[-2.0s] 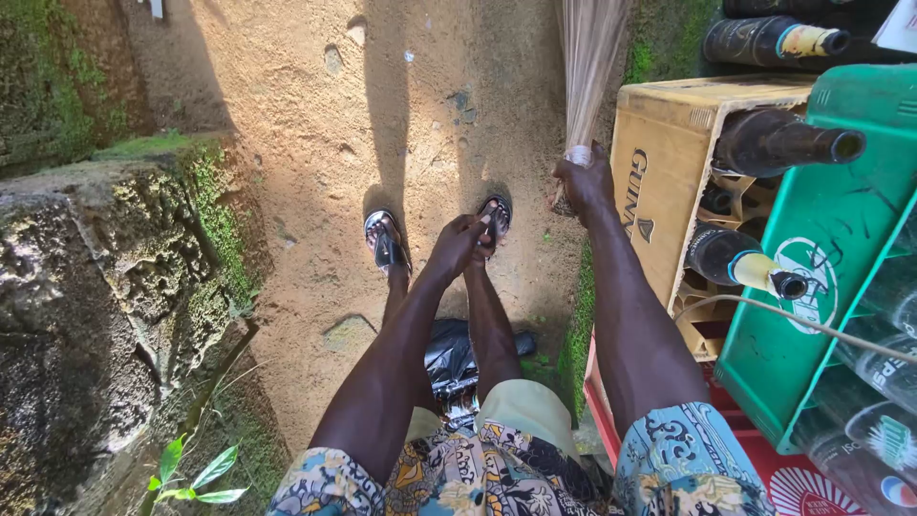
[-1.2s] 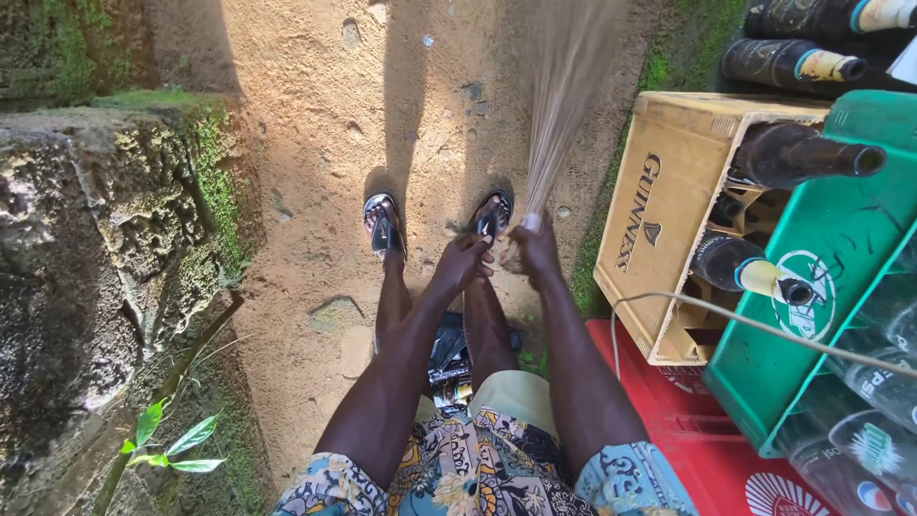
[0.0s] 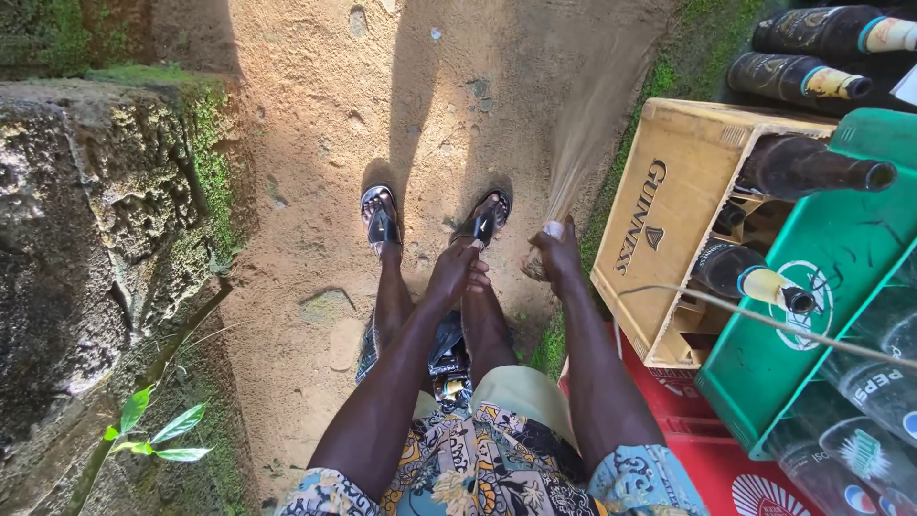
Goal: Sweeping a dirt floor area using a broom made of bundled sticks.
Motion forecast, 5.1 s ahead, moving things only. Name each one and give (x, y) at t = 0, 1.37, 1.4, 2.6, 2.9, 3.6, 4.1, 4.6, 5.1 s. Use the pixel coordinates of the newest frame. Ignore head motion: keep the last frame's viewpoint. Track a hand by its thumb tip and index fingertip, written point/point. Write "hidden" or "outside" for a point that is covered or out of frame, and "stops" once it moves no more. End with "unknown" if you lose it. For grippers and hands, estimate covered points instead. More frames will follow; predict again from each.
bundled stick broom: (576, 151) (441, 218) (434, 224) (408, 274) (426, 246) (400, 280) (379, 289) (377, 349) (361, 362)
left hand: (476, 247)/(480, 249) (445, 318)/(462, 333) (443, 322)/(461, 337) (440, 326)/(446, 314) (467, 366)/(463, 341) (456, 379)/(457, 353) (436, 338)/(436, 322) (425, 373)/(440, 365) (412, 399)/(424, 384)
right hand: (535, 238)/(564, 211) (454, 332)/(459, 297) (450, 339)/(451, 305) (453, 316)/(445, 310) (458, 335)/(455, 316) (447, 360)/(445, 325) (422, 334)/(412, 326) (413, 350)/(411, 344) (410, 390)/(408, 378)

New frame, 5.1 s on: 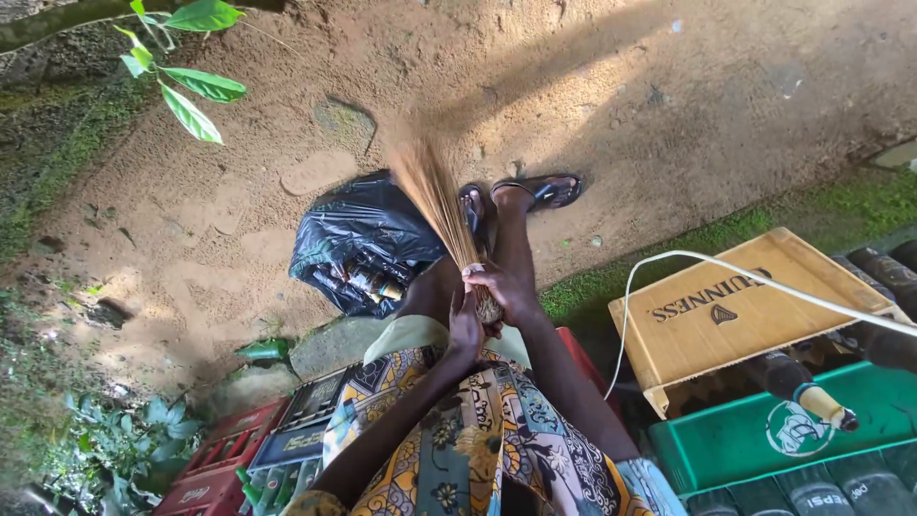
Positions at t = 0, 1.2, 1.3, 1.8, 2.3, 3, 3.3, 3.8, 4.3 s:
bundled stick broom: (443, 215) (371, 186) (358, 175) (497, 86) (541, 55) (593, 57) (521, 106) (663, 63) (554, 106)
left hand: (469, 284)/(478, 280) (420, 269)/(412, 253) (398, 239)/(390, 227) (466, 184)/(480, 185) (561, 139)/(541, 132) (535, 170)/(534, 172) (538, 197)/(532, 208) (617, 193)/(610, 171) (590, 183)/(584, 192)
right hand: (471, 275)/(466, 264) (417, 253)/(412, 237) (396, 229)/(392, 220) (473, 173)/(473, 166) (562, 127)/(557, 112) (563, 154)/(589, 122) (549, 190)/(560, 159) (603, 185)/(612, 177) (548, 166)/(535, 164)

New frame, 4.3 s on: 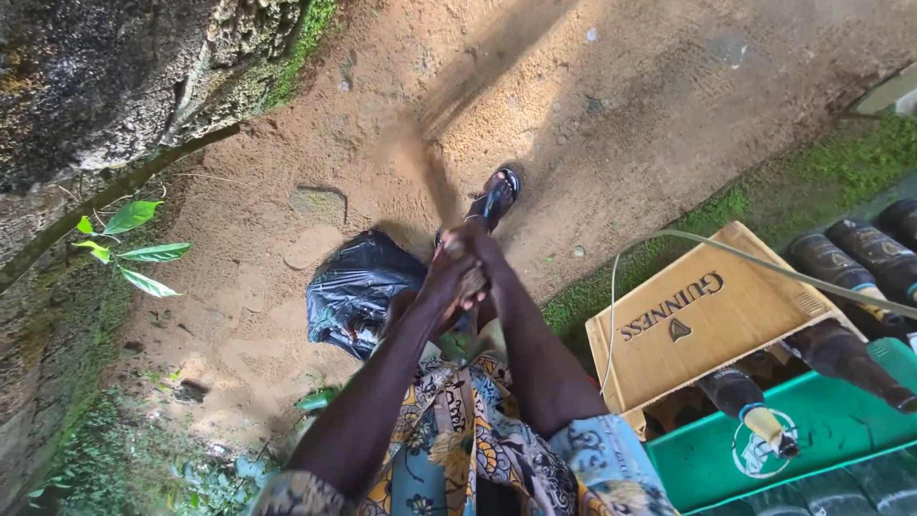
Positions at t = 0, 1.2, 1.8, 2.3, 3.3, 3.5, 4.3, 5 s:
bundled stick broom: (437, 189) (545, 179) (407, 164) outside outside outside outside (640, 57)
left hand: (477, 257)/(481, 260) (547, 259)/(527, 240) (448, 214)/(460, 219) (444, 90)/(449, 75) outside outside/(445, 7) (524, 67)/(515, 73) (551, 127)/(541, 58)
right hand: (451, 240)/(446, 235) (543, 216)/(543, 204) (428, 215)/(415, 215) (440, 53)/(481, 20) outside outside (527, 32)/(560, 45) (541, 120)/(573, 125)

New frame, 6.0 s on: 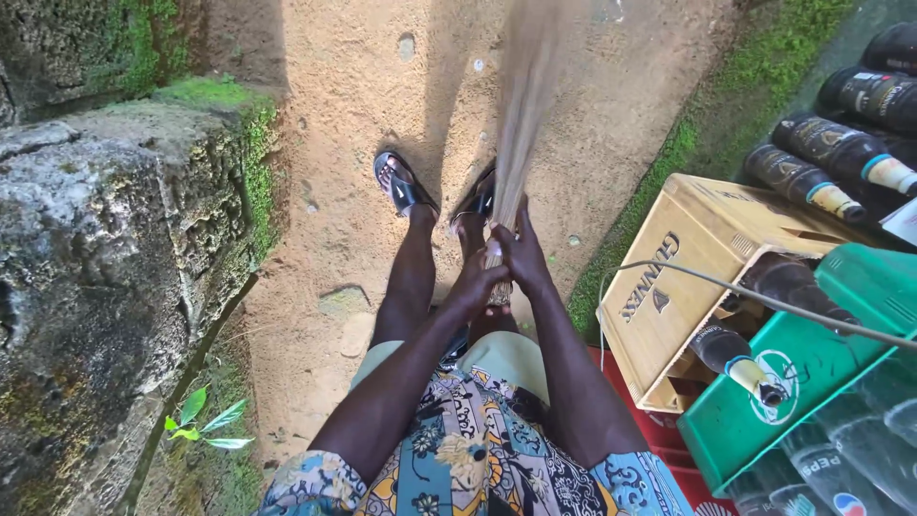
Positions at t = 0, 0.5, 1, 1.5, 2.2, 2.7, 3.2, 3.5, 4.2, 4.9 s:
bundled stick broom: (517, 143) (555, 161) (498, 176) (550, 192) (464, 209) (483, 216) (494, 134) (505, 196) (462, 93) (511, 124)
left hand: (510, 269)/(512, 260) (514, 278)/(500, 255) (509, 288)/(502, 271) (533, 315)/(511, 275) (429, 268)/(428, 276) (409, 284)/(406, 281) (416, 269)/(412, 240) (437, 265)/(425, 272) (432, 182)/(428, 194) (468, 231)/(464, 216)
right hand: (496, 226)/(527, 193) (511, 237)/(546, 207) (487, 248)/(508, 215) (522, 252)/(546, 230) (433, 242)/(417, 242) (411, 252)/(406, 250) (412, 215)/(417, 205) (440, 229)/(432, 232) (408, 149)/(402, 151) (468, 192)/(493, 181)

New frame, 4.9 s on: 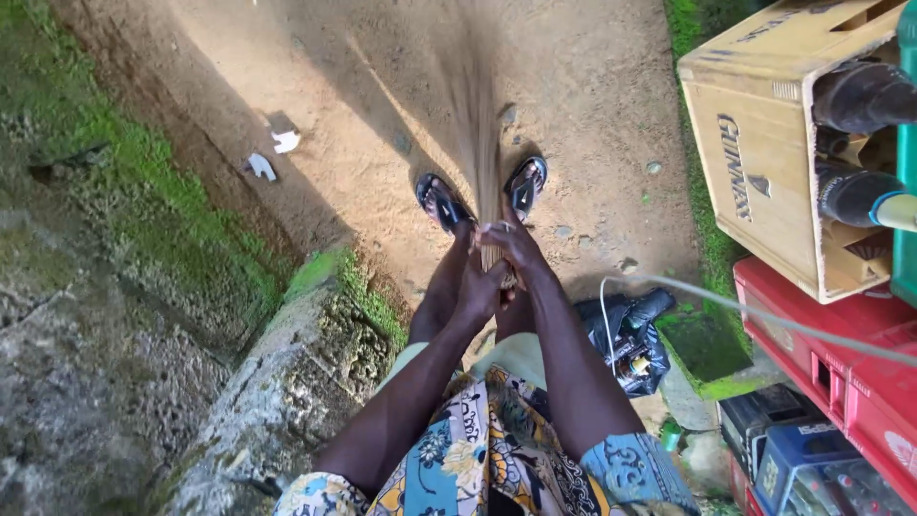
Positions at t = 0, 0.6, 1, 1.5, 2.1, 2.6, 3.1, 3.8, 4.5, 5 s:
bundled stick broom: (483, 155) (582, 191) (635, 230) (603, 170) (654, 47) (658, 128) (634, 11) outside outside outside
left hand: (506, 261)/(499, 249) (564, 276)/(567, 276) (596, 302)/(578, 284) (595, 295)/(576, 273) (614, 215)/(610, 192) (617, 181)/(615, 209) (594, 116)/(598, 130) outside outside/(556, 7) (546, 6)/(559, 36)
right hand: (487, 230)/(508, 200) (552, 255)/(553, 254) (588, 283)/(585, 280) (590, 267)/(603, 238) (618, 174)/(650, 123) (595, 186)/(596, 188) (579, 122)/(582, 115) outside outside (549, 44)/(555, 52)

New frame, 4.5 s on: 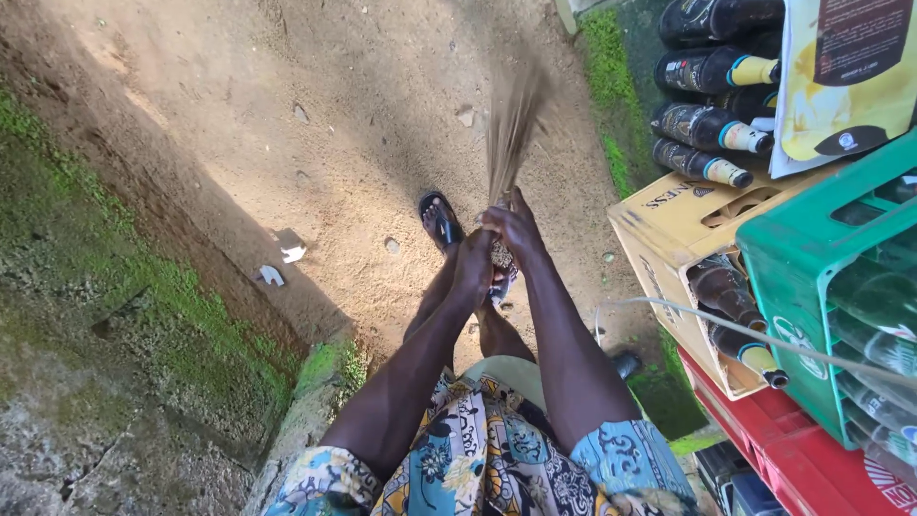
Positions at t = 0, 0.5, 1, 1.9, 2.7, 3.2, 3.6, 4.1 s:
bundled stick broom: (507, 151) (536, 204) (496, 120) (538, 70) outside outside outside (521, 56)
left hand: (488, 227)/(504, 238) (496, 244)/(506, 261) (476, 228)/(494, 241) (537, 177)/(561, 200) (551, 14)/(581, 52) outside/(556, 22) (549, 89)/(538, 84) (542, 155)/(551, 157)
right hand: (489, 216)/(511, 192) (503, 241)/(509, 239) (475, 213)/(509, 171) (537, 182)/(547, 143) (548, 22)/(562, 12) outside (539, 35)/outside (549, 126)/(544, 92)

